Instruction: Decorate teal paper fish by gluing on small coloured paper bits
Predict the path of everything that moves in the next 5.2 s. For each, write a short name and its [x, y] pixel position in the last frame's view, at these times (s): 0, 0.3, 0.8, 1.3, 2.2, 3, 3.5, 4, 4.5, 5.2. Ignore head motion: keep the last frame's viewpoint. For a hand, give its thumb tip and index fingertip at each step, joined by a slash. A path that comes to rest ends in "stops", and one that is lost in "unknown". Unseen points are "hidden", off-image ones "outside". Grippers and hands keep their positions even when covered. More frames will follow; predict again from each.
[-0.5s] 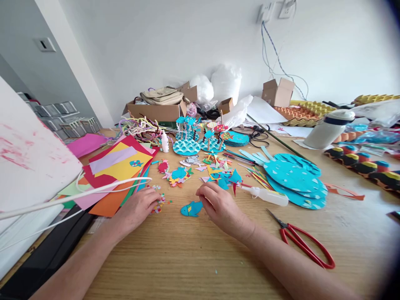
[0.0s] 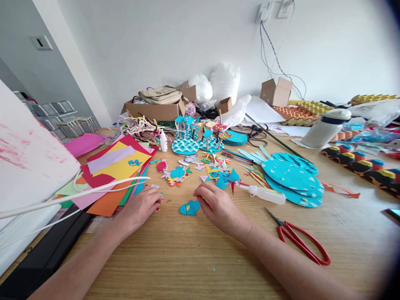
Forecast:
small coloured paper bit: hidden hidden hidden hidden [160, 198] [180, 189] [181, 192] [180, 196] [183, 195] [185, 203]
left hand: [158, 202]/[160, 206] [157, 202]/[159, 207] [159, 202]/[160, 206] [158, 197]/[157, 204] [162, 197]/[161, 203] [181, 189]/[180, 195] [179, 191]/[182, 194] [180, 195]/[180, 198] [179, 196]/[180, 198] [174, 210]/[186, 214]
right hand: [199, 196]/[194, 199] [200, 197]/[194, 200] [200, 197]/[194, 200] [200, 197]/[194, 200] [199, 198]/[194, 201] [178, 194]/[181, 197] [183, 198]/[184, 198] [184, 200]/[183, 201] [187, 195]/[186, 198] [190, 202]/[187, 206]

